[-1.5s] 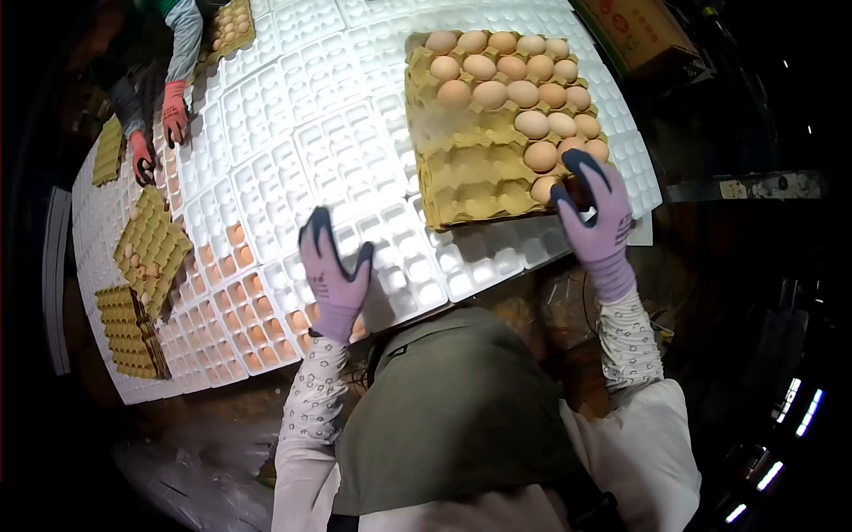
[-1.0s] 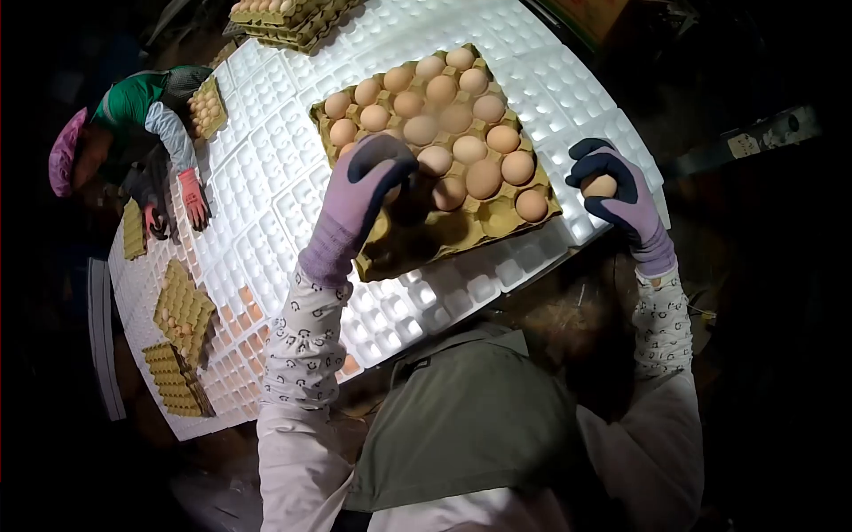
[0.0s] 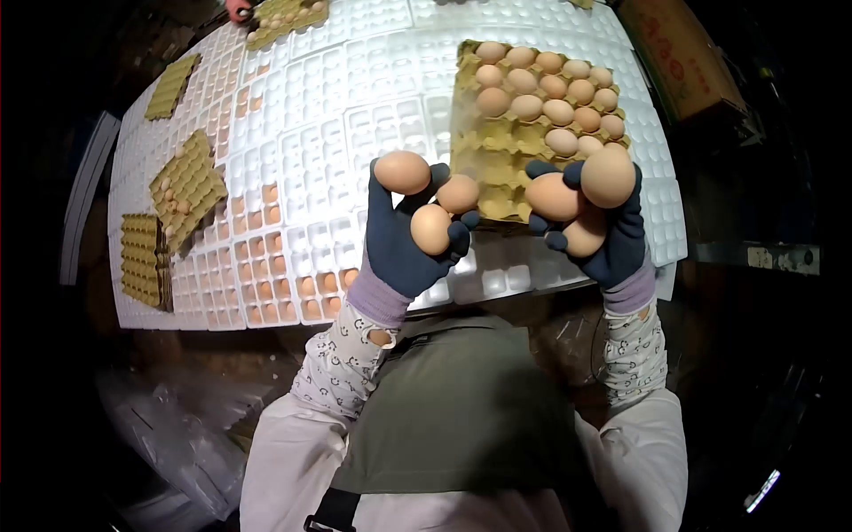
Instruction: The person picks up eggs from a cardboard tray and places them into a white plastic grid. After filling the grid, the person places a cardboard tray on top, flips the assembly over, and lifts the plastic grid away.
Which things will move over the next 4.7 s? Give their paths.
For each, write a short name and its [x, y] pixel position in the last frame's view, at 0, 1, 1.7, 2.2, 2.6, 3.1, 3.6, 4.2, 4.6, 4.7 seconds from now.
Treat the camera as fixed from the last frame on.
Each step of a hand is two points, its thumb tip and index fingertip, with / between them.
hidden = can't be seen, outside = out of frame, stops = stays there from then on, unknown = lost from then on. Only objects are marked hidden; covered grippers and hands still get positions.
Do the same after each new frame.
handful of brown eggs: hidden hidden hidden [578, 86] [598, 91] [324, 218] hidden hidden hidden hidden
handful of brown eggs: hidden hidden [608, 143] [658, 148] [632, 114] [397, 190] [319, 194] hidden hidden hidden
handful of brown eggs: hidden hidden hidden hidden hidden hidden hidden [482, 79] [539, 92] [571, 73]
left hand: [394, 173]/[443, 173] [299, 226]/[286, 205] [577, 147]/[576, 118] [583, 101]/[589, 87] [601, 106]/[595, 91] [320, 222]/[322, 200] [286, 206]/[281, 186] [358, 132]/[337, 96] [479, 38]/[477, 34] [490, 59]/[480, 43]
right hand: [635, 162]/[556, 164] [305, 235]/[308, 210] [616, 159]/[615, 128] [663, 147]/[654, 133] [628, 128]/[631, 107] [399, 179]/[387, 176] [319, 179]/[327, 156] [459, 132]/[473, 90] [544, 102]/[544, 78] [573, 82]/[566, 62]

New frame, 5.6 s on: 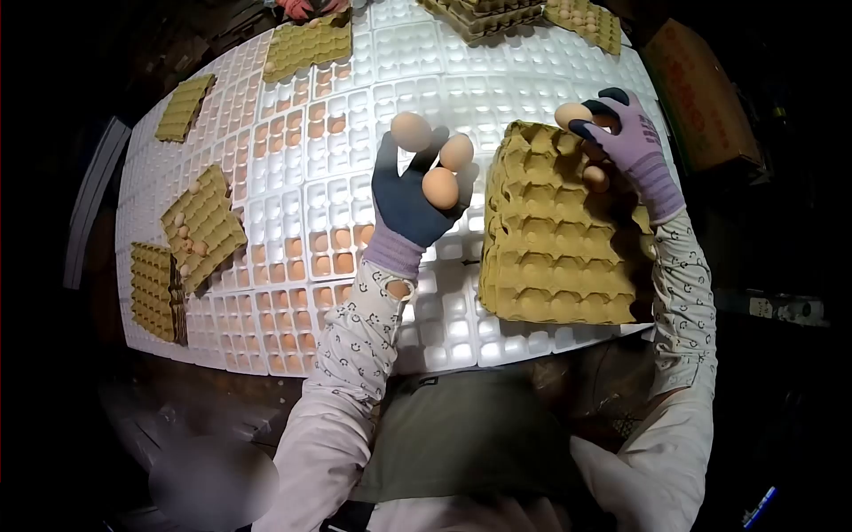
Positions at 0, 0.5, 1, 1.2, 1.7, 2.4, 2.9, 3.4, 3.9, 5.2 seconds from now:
handful of brown eggs: [435, 157] [264, 263] hidden hidden hidden hidden hidden hidden hidden hidden
handful of brown eggs: [586, 136] [308, 249] hidden hidden hidden hidden hidden hidden hidden hidden
handful of brown eggs: hidden hidden hidden hidden hidden [603, 151] [515, 151] [402, 162] [239, 212] hidden
handful of brown eggs: hidden hidden hidden hidden hidden [696, 191] [683, 170] [649, 145] [318, 207] hidden
left hand: [416, 150]/[436, 133] [271, 265]/[266, 259] [252, 217]/[241, 196] [264, 222]/[255, 204] [394, 178]/[378, 136] [602, 159]/[601, 132] [637, 142]/[624, 133] [391, 160]/[407, 143] [246, 218]/[239, 211] [367, 223]/[364, 191]
right hand: [579, 128]/[584, 113] [303, 245]/[317, 240] [273, 206]/[276, 189] [263, 212]/[261, 192] [483, 263]/[497, 226] [676, 195]/[675, 168] [684, 160]/[676, 148] [640, 155]/[644, 120] [316, 189]/[318, 195] [544, 193]/[580, 168]

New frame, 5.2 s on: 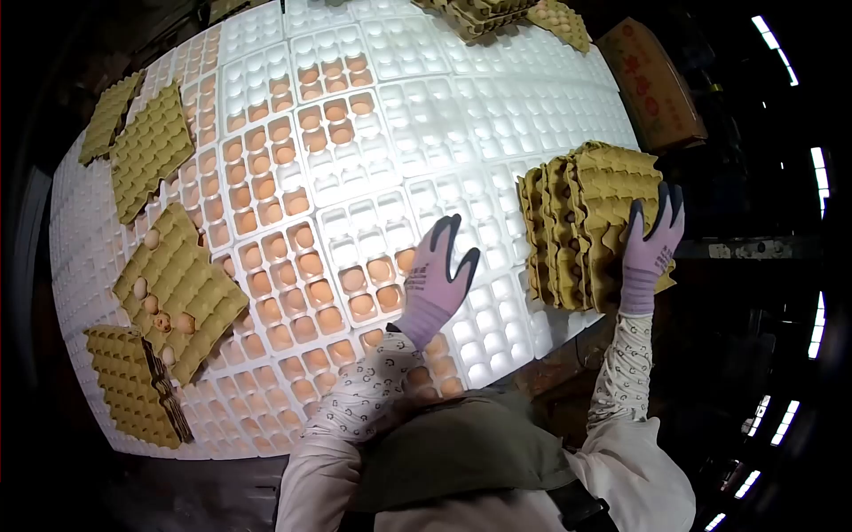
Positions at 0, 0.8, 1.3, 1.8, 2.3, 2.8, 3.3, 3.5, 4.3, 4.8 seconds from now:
cardboard egg tray: [623, 219] [253, 302] [122, 385] [117, 385] [123, 389] stops
cardboard tray with a few eggs: [178, 293] [178, 293] [178, 293] [178, 293] [178, 293] [178, 293] [177, 292] [172, 274] [206, 260] [206, 260]
left hand: [470, 254]/[453, 217] [330, 450]/[308, 434] [143, 375]/[151, 365] [146, 400]/[112, 388] [148, 392]/[116, 382] [153, 387]/[128, 388] [191, 334]/[194, 324] [193, 318]/[192, 305] [565, 316]/[559, 283] [623, 265]/[612, 245]
right hand: [635, 210]/[661, 191] [635, 290]/[633, 254] [410, 392]/[396, 366] [403, 387]/[394, 363] [396, 396]/[390, 371] [380, 417]/[373, 391] [427, 425]/[424, 401] [441, 424]/[437, 399] [639, 326]/[645, 303] [675, 283]/[667, 262]

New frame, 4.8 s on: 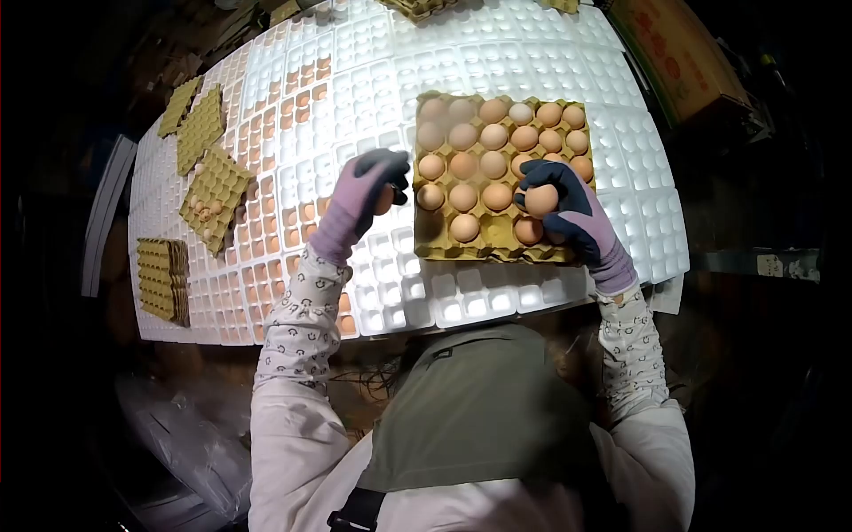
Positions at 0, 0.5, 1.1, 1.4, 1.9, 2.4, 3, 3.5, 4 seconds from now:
handful of brown eggs: [383, 198] [325, 193] [289, 191] hidden hidden hidden hidden hidden hidden
handful of brown eggs: [541, 199] [526, 201] [303, 183] hidden hidden hidden hidden hidden hidden
handful of brown eggs: hidden hidden hidden hidden hidden hidden [550, 170] [458, 156] [272, 163]
handful of brown eggs: hidden hidden hidden hidden hidden [556, 225] [595, 229] [598, 181] [308, 138]
left hand: [415, 189]/[412, 170] [460, 201]/[454, 192] [289, 199]/[287, 190] [278, 195]/[277, 178] [302, 170]/[289, 152] [519, 253]/[532, 218] [553, 189]/[559, 170] [483, 178]/[469, 136] [273, 161]/[276, 164]
right hand: [525, 228]/[517, 196] [513, 206]/[511, 175] [304, 189]/[313, 175] [309, 169]/[313, 155] [282, 199]/[288, 164] [562, 249]/[567, 217] [603, 247]/[604, 213] [593, 198]/[598, 169] [301, 133]/[314, 130]

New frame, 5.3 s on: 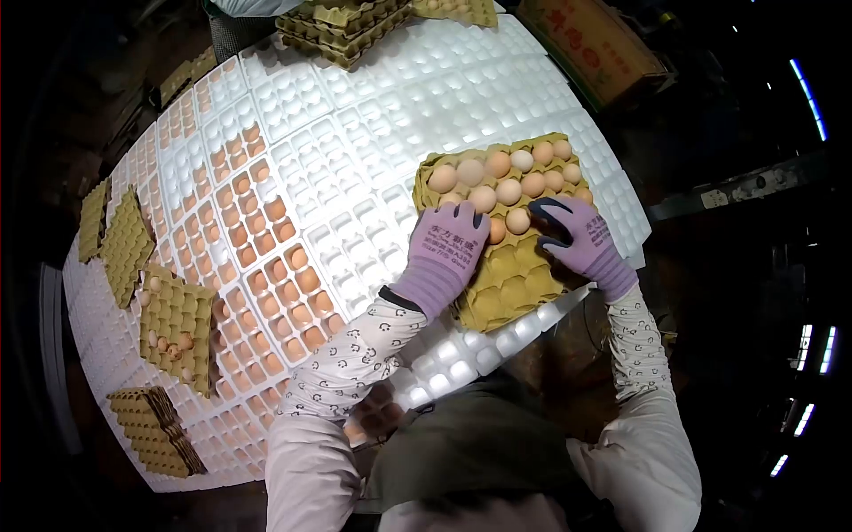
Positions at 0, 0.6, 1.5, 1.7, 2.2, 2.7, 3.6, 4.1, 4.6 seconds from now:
handful of brown eggs: hidden [484, 186] [202, 270] [205, 230] [257, 155] hidden hidden hidden hidden
handful of brown eggs: hidden [553, 214] [447, 180] [279, 180] [300, 131] hidden hidden hidden hidden
handful of brown eggs: hidden hidden hidden hidden hidden hidden [563, 178] [570, 172] [336, 265]
handful of brown eggs: hidden hidden hidden hidden hidden hidden [629, 184] [615, 161] [528, 155]
left hand: [473, 258]/[471, 229] [495, 212]/[489, 177] [211, 259]/[207, 264] [217, 239]/[211, 230] [266, 157]/[243, 137] [313, 171]/[289, 152] [555, 198]/[550, 167] [569, 190]/[563, 167] [344, 261]/[331, 246]
right hand: [545, 240]/[540, 210] [564, 223]/[560, 201] [448, 185]/[444, 164] [278, 188]/[283, 166] [292, 144]/[303, 126] [288, 181]/[304, 150] [634, 191]/[623, 171] [613, 174]/[601, 151] [528, 151]/[516, 137]

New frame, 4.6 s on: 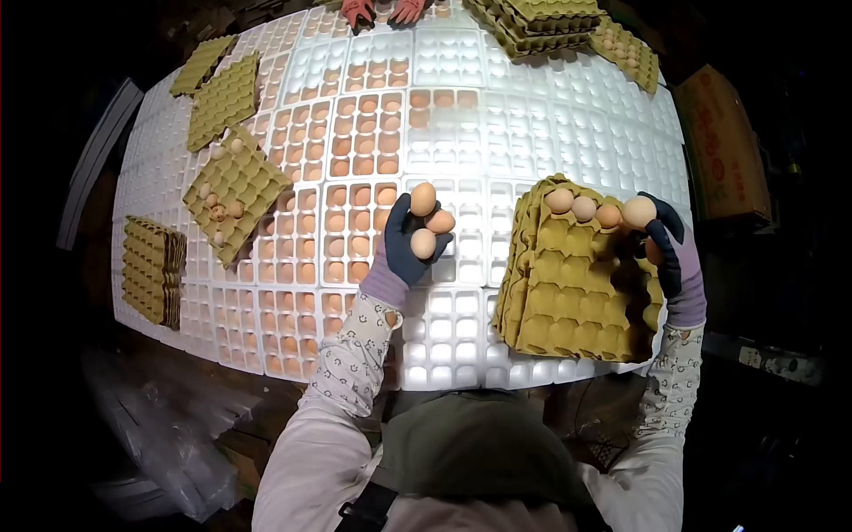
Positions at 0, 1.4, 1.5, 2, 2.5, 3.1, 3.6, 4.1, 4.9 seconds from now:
cardboard egg tray: [590, 273] [590, 273] [590, 273] [590, 273] [590, 273] [590, 273] [590, 273] [590, 273] [352, 232]
handful of brown eggs: [583, 207] [583, 207] [583, 206] [614, 198] [590, 194] [412, 216] hidden hidden hidden
handful of brown eggs: hidden [631, 223] [630, 225] [651, 232] [676, 229] [478, 202] hidden hidden hidden
left hand: [440, 221]/[432, 202] [561, 218]/[586, 188] [569, 207]/[582, 170] [629, 214]/[635, 186] [618, 198]/[605, 177] [410, 220]/[397, 206] [425, 180]/[433, 154] [466, 196]/[458, 162] [285, 326]/[277, 299]
right hand: [646, 220]/[640, 202] [639, 241]/[641, 208] [629, 238]/[628, 209] [653, 240]/[650, 213] [672, 246]/[679, 223] [477, 209]/[490, 197] [462, 202]/[480, 187] [550, 263]/[584, 219] [517, 310]/[529, 259]

